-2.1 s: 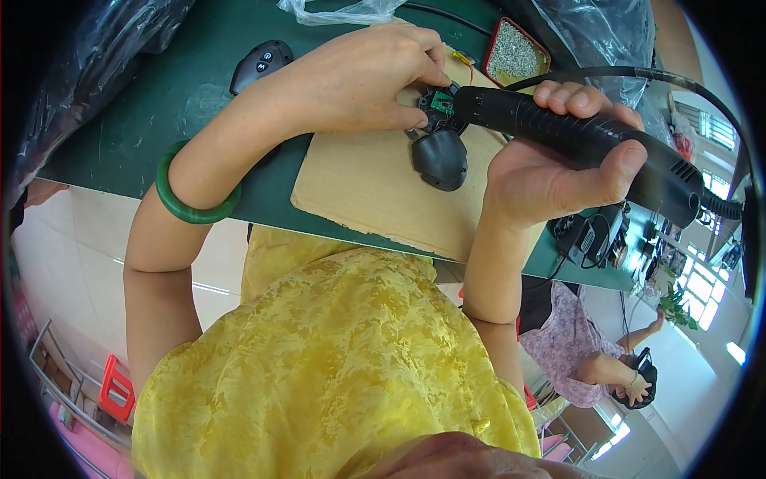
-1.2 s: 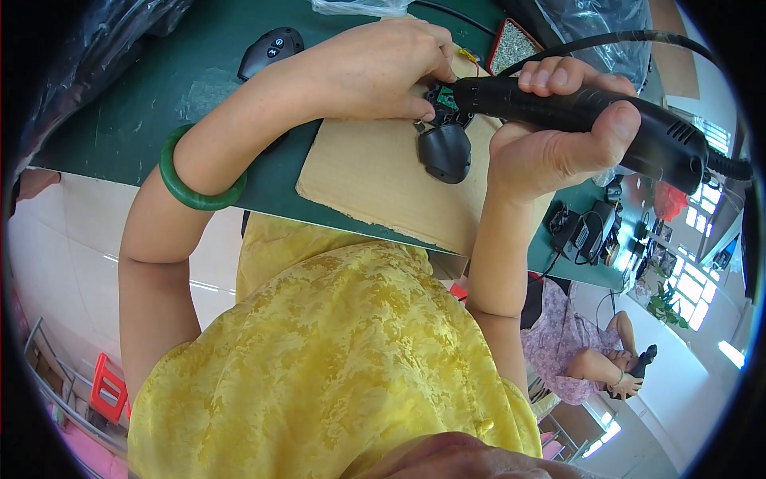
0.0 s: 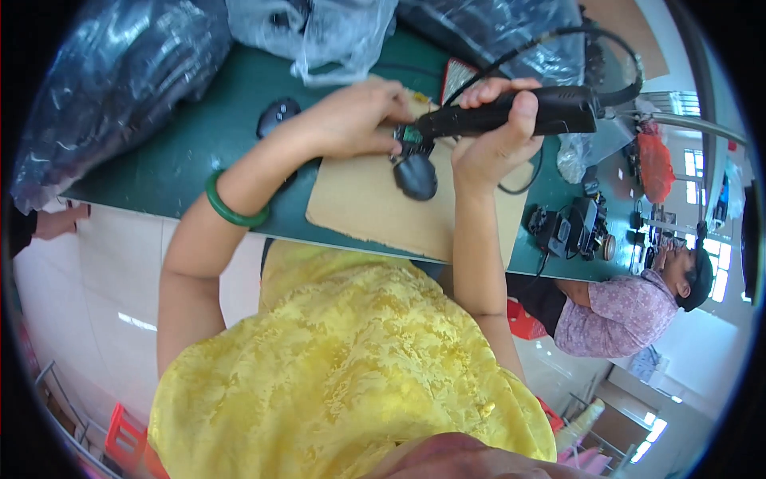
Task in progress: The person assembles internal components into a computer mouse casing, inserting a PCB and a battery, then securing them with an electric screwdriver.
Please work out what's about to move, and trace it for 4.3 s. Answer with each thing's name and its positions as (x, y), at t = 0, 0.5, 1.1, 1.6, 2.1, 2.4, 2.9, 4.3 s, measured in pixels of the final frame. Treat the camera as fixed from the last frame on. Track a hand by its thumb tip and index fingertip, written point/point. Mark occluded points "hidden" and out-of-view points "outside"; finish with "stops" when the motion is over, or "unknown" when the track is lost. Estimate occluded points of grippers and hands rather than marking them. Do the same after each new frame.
black electric screwdriver: (509, 114) (575, 156) (570, 171) stops
black mouse assembly with green circuit board: (413, 158) (413, 151) (425, 108) (535, 231) hidden hidden hidden hidden
open black mouse with attached battery: (278, 120) (278, 120) (278, 120) (278, 120) (278, 120) (284, 145) (271, 139) (275, 141)
left hand: (390, 147)/(406, 119) (406, 125)/(400, 108) (415, 73)/(421, 69) (396, 195)/(408, 170) (265, 151)/(243, 124) (311, 177)/(286, 115) (284, 158)/(276, 114) (285, 27)/(289, 11)
right hand: (528, 92)/(512, 84) (602, 131)/(579, 115) (587, 205)/(625, 212) (551, 222)/(552, 203) (609, 217)/(613, 211) (490, 231)/(490, 222) (422, 224)/(423, 215) (427, 220)/(429, 217)

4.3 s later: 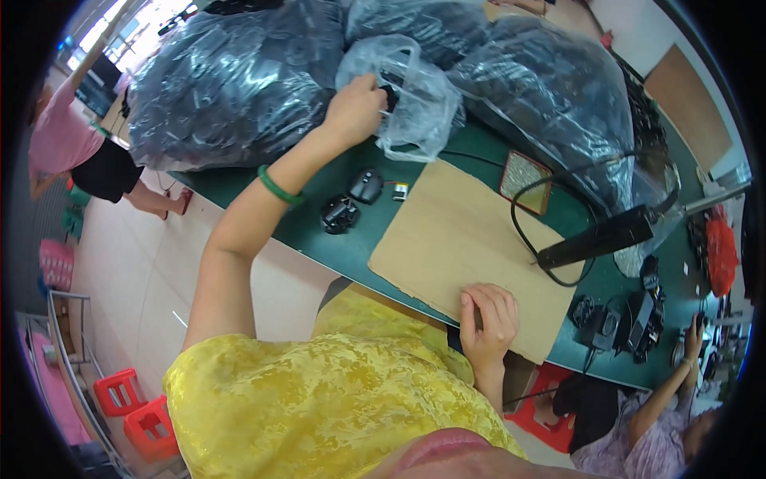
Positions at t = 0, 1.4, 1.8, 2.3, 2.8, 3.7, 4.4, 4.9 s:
black mouse casing: (387, 98) (410, 198) (420, 187) (448, 208) (448, 216) (450, 223) (439, 219) (424, 230)
small black plastic button piece: hidden hidden (414, 99) (469, 217) (471, 221) (470, 228) (462, 223) (454, 229)
left hand: (379, 112)/(382, 99) (412, 193)/(420, 182) (419, 188)/(426, 170) (450, 213)/(455, 191) (448, 221)/(455, 198) (451, 227)/(455, 206) (431, 232)/(445, 197) (421, 228)/(423, 213)
right hand: (468, 294)/(470, 291) (418, 103)/(422, 104) (419, 105)/(420, 98) (474, 222)/(471, 208) (477, 230)/(475, 217) (478, 233)/(474, 224) (470, 228)/(472, 217) (465, 233)/(465, 223)

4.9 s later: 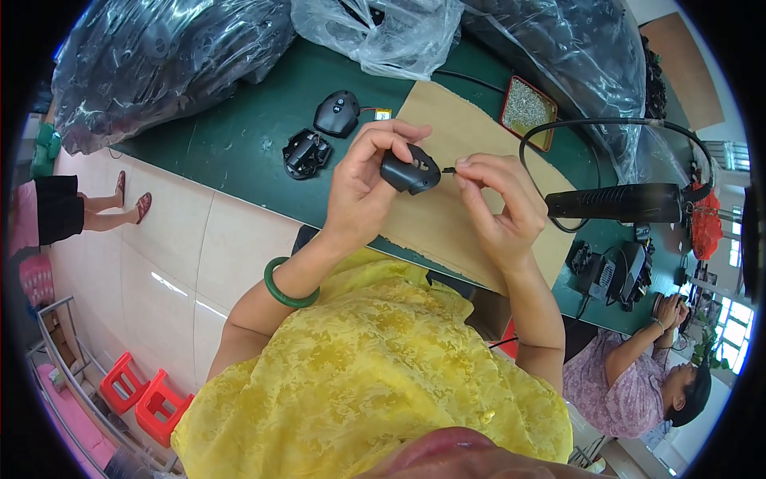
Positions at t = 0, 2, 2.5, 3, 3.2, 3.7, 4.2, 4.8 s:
black mouse casing: (410, 169) (434, 146) (443, 150) (449, 162) (449, 161) (457, 166) (463, 169) (455, 182)
small black plastic button piece: (450, 170) (465, 165) (457, 173) (449, 180) (454, 176) (461, 178) hidden hidden
left hand: (406, 166)/(410, 150) (438, 169)/(438, 143) (439, 173)/(440, 147) (437, 178)/(444, 148) (438, 179)/(445, 150) (450, 188)/(455, 159) (455, 191)/(463, 165) (456, 183)/(454, 190)
right hand: (462, 174)/(466, 163) (470, 171)/(476, 158) (470, 177)/(464, 157) (470, 200)/(459, 186) (472, 196)/(461, 182) (474, 182)/(476, 168) (471, 174)/(488, 147) (467, 176)/(474, 151)

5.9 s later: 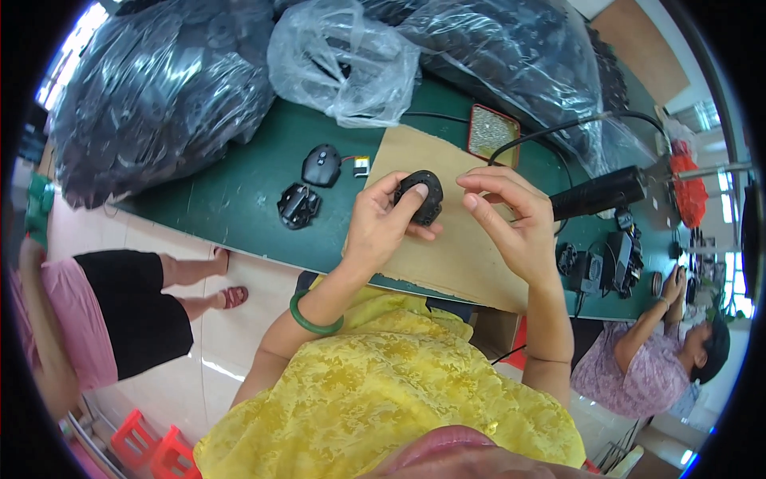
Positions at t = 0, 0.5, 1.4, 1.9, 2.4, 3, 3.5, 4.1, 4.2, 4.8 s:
black mouse casing: (419, 198) (415, 211) (419, 200) (413, 203) (412, 205) (412, 209) (457, 263) (405, 211) (404, 204) (415, 205)
green circuit board with wired battery and cylinder: hidden hidden hidden hidden hidden (671, 188) (499, 245) (446, 214) (446, 210) (459, 211)
black mouse palm cover: hidden hidden hidden hidden hidden (659, 207) (495, 264) (467, 267) stops
left hand: (424, 188)/(432, 188) (420, 200)/(425, 197) (422, 204)/(424, 190) (415, 205)/(418, 192) (414, 208)/(417, 193) (414, 213)/(420, 197) (458, 271)/(475, 243) (410, 217)/(423, 203) (408, 211)/(423, 198) (420, 211)/(436, 201)
right hand: (470, 199)/(467, 181) (603, 241)/(602, 236) (605, 266)/(613, 261) (625, 176)/(627, 175) (625, 157)/(631, 158) (671, 194)/(673, 183) (507, 259)/(511, 220) (459, 224)/(455, 200) (462, 221)/(458, 197) (468, 212)/(469, 194)

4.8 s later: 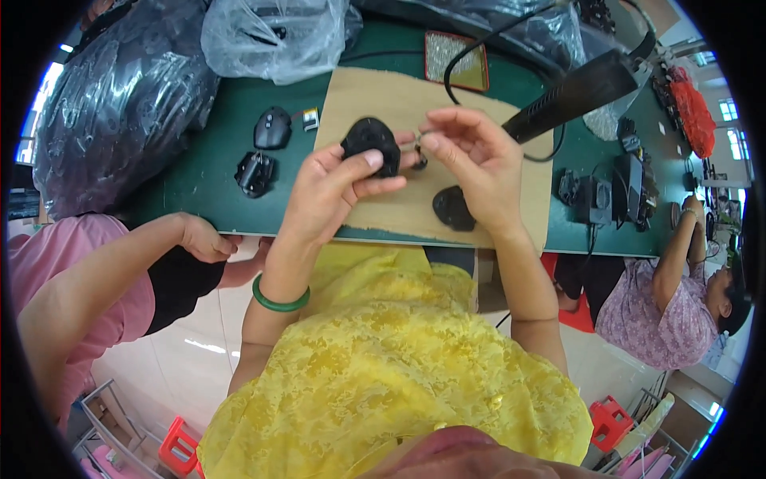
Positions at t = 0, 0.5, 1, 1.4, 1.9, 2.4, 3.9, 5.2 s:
black mouse casing: (371, 147) (374, 149) (360, 134) (383, 131) (393, 139) (394, 140) (408, 139) (395, 144)
green circuit board with wired battery and cylinder: (420, 144) (410, 147) (424, 146) (395, 152) (389, 149) (388, 142) (404, 139) (394, 141)
left hand: (375, 152)/(396, 140) (376, 154)/(394, 143) (364, 140)/(379, 124) (383, 142)/(397, 132) (379, 158)/(403, 138) (381, 157)/(402, 132) (399, 156)/(407, 124) (380, 137)/(379, 134)
right hand: (431, 143)/(428, 123) (420, 151)/(413, 127) (432, 145)/(426, 130) (408, 160)/(404, 140) (404, 154)/(401, 137) (396, 148)/(398, 132) (416, 138)/(420, 128) (445, 158)/(444, 132)

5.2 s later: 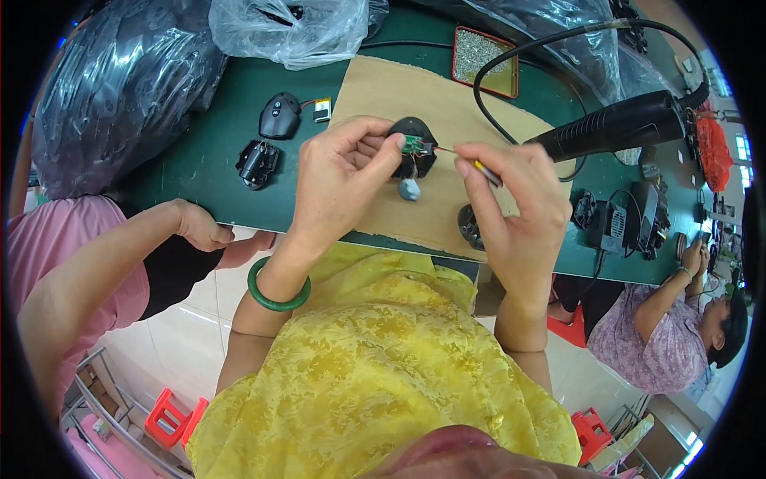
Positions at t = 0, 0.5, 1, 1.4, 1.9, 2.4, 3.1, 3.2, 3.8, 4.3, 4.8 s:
black electric screwdriver: (606, 129) (606, 129) (606, 129) (606, 129) (606, 129) (606, 129) (614, 124) (614, 103) (552, 47) (548, 47) (561, 93)
black mouse casing: (412, 146) (417, 148) (421, 158) (421, 136) (418, 133) (422, 132) stops
green circuit board with wired battery and cylinder: (412, 145) (417, 145) (419, 155) (422, 132) (417, 130) (422, 129) stops
left hand: (397, 138)/(396, 133) (405, 138)/(410, 139) (409, 145)/(412, 150) (415, 125)/(408, 129) (403, 134)/(410, 122) (409, 135)/(402, 133) (409, 135)/(404, 126) stops
right hand: (466, 172)/(469, 144) (439, 181)/(443, 152) (434, 156)/(447, 132) (431, 130)/(439, 120) (429, 128)/(435, 119) (493, 169)/(513, 151) (690, 150)/(634, 92) (692, 126)/(633, 70) (611, 39)/(557, 21) (588, 30)/(558, 22) (688, 172)/(607, 60)

